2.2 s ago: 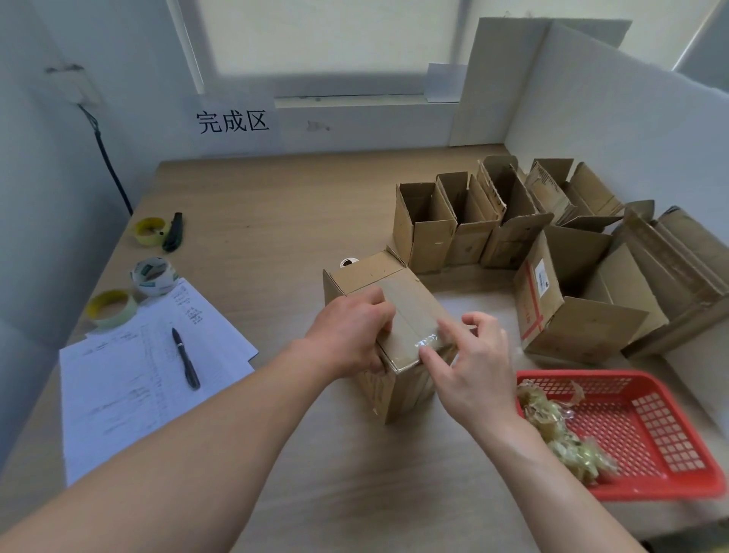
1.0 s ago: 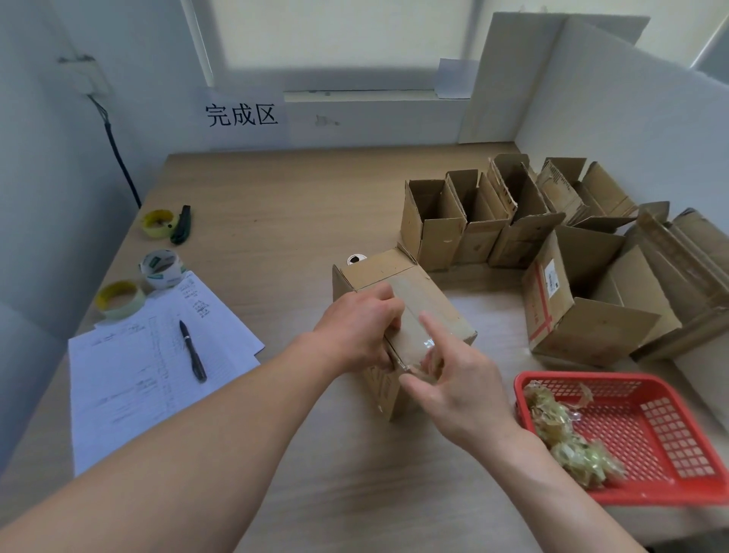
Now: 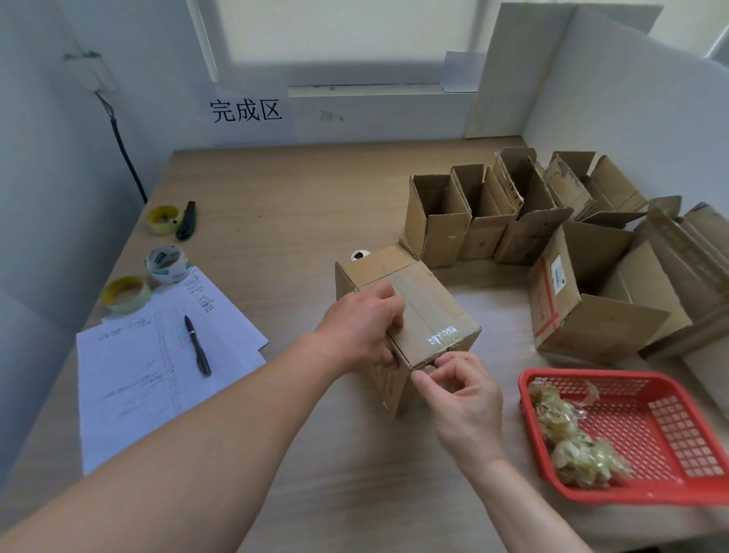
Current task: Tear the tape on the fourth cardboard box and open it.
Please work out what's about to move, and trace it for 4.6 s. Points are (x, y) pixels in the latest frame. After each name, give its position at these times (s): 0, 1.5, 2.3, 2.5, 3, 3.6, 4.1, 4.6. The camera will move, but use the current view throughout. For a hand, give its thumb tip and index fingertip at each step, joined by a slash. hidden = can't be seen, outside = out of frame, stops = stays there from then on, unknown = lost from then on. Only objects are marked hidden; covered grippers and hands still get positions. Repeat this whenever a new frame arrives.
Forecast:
taped cardboard box: (407, 325) (396, 343) (446, 389) (442, 389) (404, 364) (410, 363) (416, 365) (418, 363)
strip of packing tape: (425, 322) (432, 317) (479, 361) (477, 364) (430, 363) (431, 365) (508, 333) (518, 326)
left hand: (392, 367)/(394, 324) (386, 380)/(383, 261) (419, 437)/(390, 373) (410, 432)/(386, 373) (369, 407)/(351, 351) stops
right hand: (415, 376)/(430, 390) (434, 327)/(432, 314) (481, 324)/(483, 311) (486, 317)/(481, 305) (403, 380)/(431, 361) (412, 371)/(434, 365) (548, 298)/(524, 310) (518, 323)/(503, 325)

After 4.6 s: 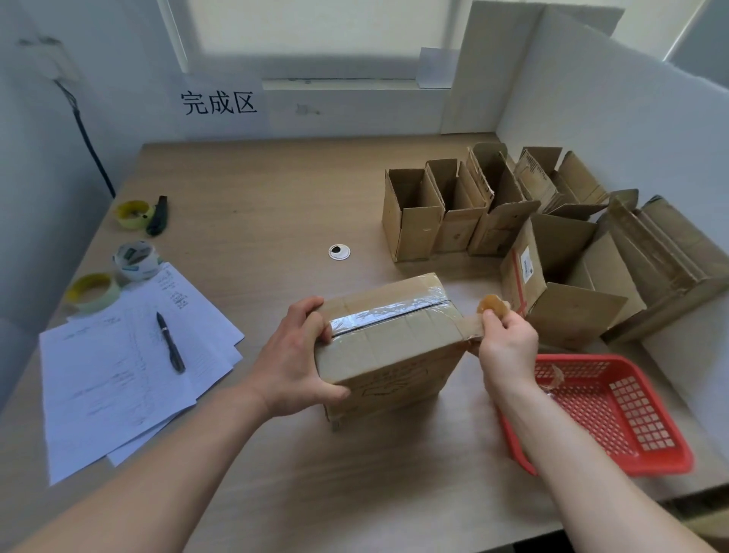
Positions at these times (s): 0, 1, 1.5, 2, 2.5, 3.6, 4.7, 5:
taped cardboard box: (390, 351) (389, 352) (372, 374) (318, 409) (311, 413) stops
strip of packing tape: (486, 314) (459, 322) (475, 340) (432, 346) (385, 362) (383, 357) (385, 361) (389, 363)
left hand: (347, 396)/(325, 344) (347, 396)/(327, 346) (329, 336)/(318, 299) (349, 355)/(336, 321) stops
right hand: (486, 311)/(472, 313) (459, 321)/(481, 348) (465, 305)/(463, 335) (427, 361)/(426, 326) (393, 387)/(391, 386) (397, 378)/(403, 377) (398, 386)/(402, 387) (400, 398)/(388, 388)

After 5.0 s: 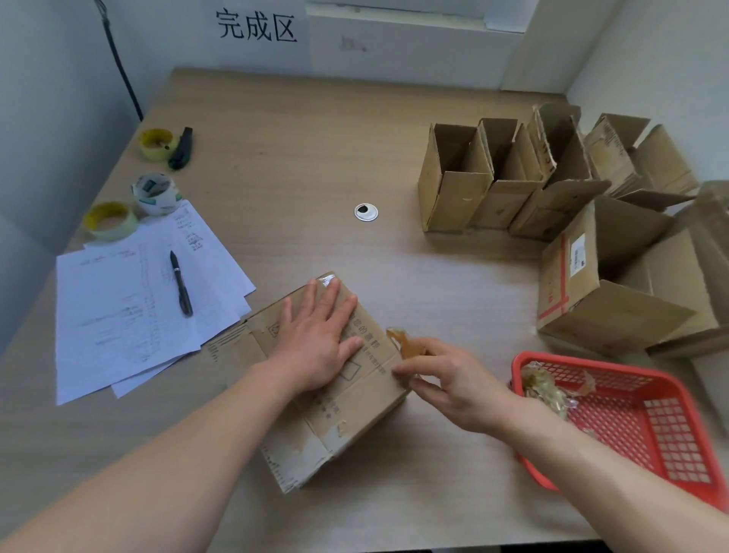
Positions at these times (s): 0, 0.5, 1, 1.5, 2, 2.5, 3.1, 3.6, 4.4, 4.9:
taped cardboard box: (311, 379) (317, 378) (329, 374) (352, 363) (342, 376) (339, 377) (338, 366) (336, 367) (342, 363) (343, 365)
strip of packing tape: (403, 343) (435, 371) (439, 314) (431, 305) (421, 309) (413, 300) (402, 276) (402, 262) (439, 275) (415, 305)
left hand: (359, 332)/(351, 289) (360, 332)/(352, 290) (358, 338)/(342, 265) (357, 390)/(346, 309) (382, 417)/(353, 335) (380, 412)/(350, 334) (377, 401)/(346, 328) (375, 397)/(345, 323) (380, 400)/(352, 322) (380, 401)/(352, 327)
right hand: (409, 382)/(397, 370) (436, 366)/(433, 375) (452, 298)/(446, 310) (442, 276)/(427, 298) (431, 293)/(448, 348) (434, 281)/(435, 317) (420, 256)/(425, 300) (423, 238)/(411, 292) (461, 301)/(456, 274) (415, 293)/(418, 312)

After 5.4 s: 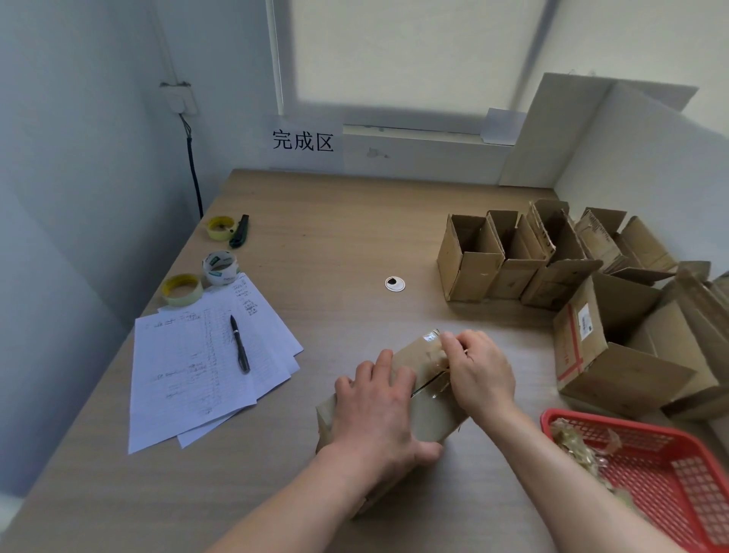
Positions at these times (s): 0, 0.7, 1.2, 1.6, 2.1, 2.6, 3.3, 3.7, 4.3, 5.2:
taped cardboard box: (396, 413) (394, 413) (402, 416) (406, 419) (402, 416) (400, 417) (405, 422) (407, 426) (404, 411) (371, 363)
strip of packing tape: (442, 363) (434, 351) (446, 345) (440, 360) (431, 355) (428, 360) (447, 367) (457, 378) (472, 385) (409, 351)
left hand: (435, 444)/(407, 382) (431, 445)/(406, 383) (439, 454)/(414, 386) (441, 457)/(414, 387) (435, 452)/(408, 386) (434, 451)/(408, 386) (445, 463)/(417, 391) (452, 473)/(427, 400) (386, 418)/(420, 363) (392, 405)/(369, 337)
right hand: (444, 329)/(451, 359) (443, 327)/(450, 345) (451, 321)/(454, 333) (448, 326)/(461, 357) (428, 322)/(435, 347) (432, 322)/(433, 339) (452, 342)/(452, 355) (464, 353)/(466, 362) (474, 359)/(486, 355) (422, 336)/(402, 361)

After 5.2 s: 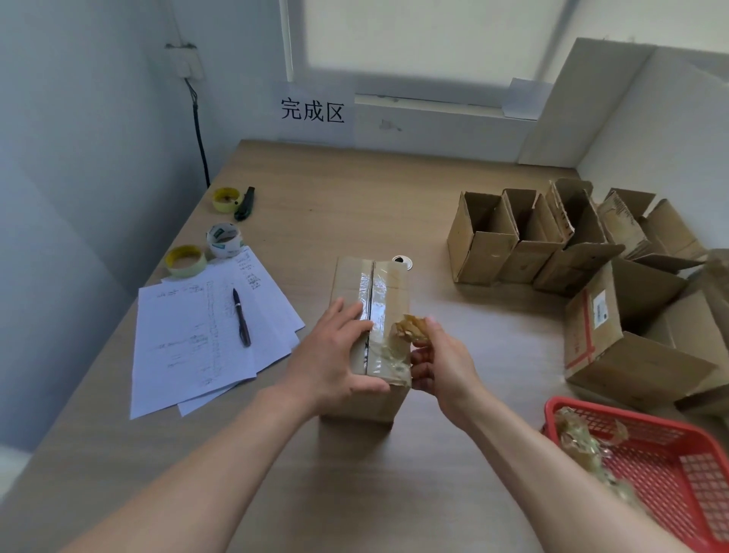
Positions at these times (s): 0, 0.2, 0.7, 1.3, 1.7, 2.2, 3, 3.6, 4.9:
taped cardboard box: (370, 342) (366, 340) (366, 338) (362, 353) (360, 351) (359, 350) (360, 351) (363, 350) (336, 361)
strip of packing tape: (410, 332) (405, 329) (419, 318) (454, 349) (445, 354) (445, 341) (445, 320) (449, 353) (378, 336)
left hand: (389, 385)/(370, 316) (382, 383)/(365, 325) (393, 361)/(370, 287) (389, 395)/(391, 298) (379, 381)/(391, 294) (379, 383)/(391, 296) (378, 384)/(393, 296) (377, 385)/(391, 298) (343, 423)/(291, 321)
right hand: (425, 317)/(403, 341) (420, 337)/(415, 355) (409, 341)/(412, 365) (441, 342)/(424, 350) (435, 351)/(432, 341) (440, 344)/(440, 347) (420, 366)/(418, 343) (455, 335)/(452, 333) (377, 311)/(372, 303)

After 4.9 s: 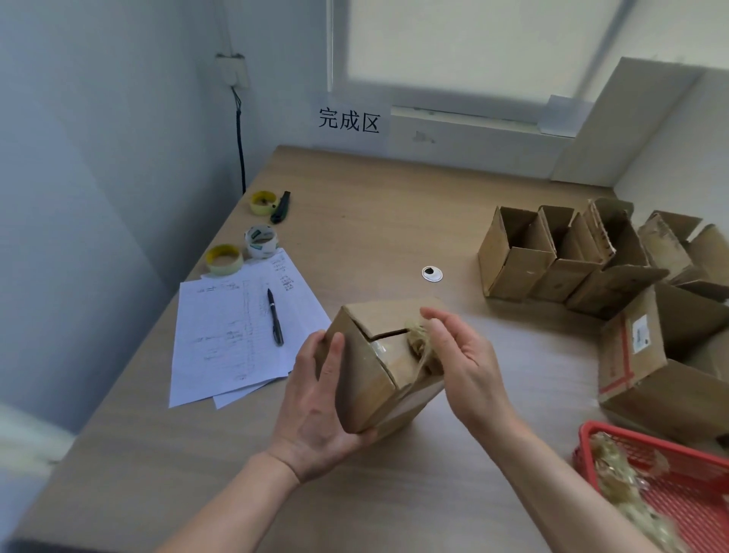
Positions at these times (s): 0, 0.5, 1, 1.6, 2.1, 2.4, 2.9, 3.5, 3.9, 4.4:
taped cardboard box: (379, 367) (384, 367) (393, 369) (385, 361) (418, 376) (421, 378) (420, 381) stops
strip of packing tape: (423, 345) (429, 351) (444, 329) (468, 369) (503, 403) (501, 405) (500, 402) (502, 404) (503, 407) (495, 411)
left hand: (382, 429)/(338, 325) (377, 427)/(335, 323) (379, 434)/(344, 326) (378, 402)/(402, 306) (416, 409)/(459, 334) (416, 415)/(461, 339) (416, 420)/(462, 344) (415, 423)/(460, 344) (417, 425)/(461, 345) (415, 428)/(459, 347)
right hand: (424, 321)/(417, 312) (434, 385)/(423, 331) (457, 297)/(439, 317) (482, 305)/(474, 355) (491, 392)/(499, 334) (492, 386)/(494, 364) (490, 388)/(491, 361) (497, 377)/(491, 375) (464, 377)/(490, 373) (478, 366)/(491, 377)

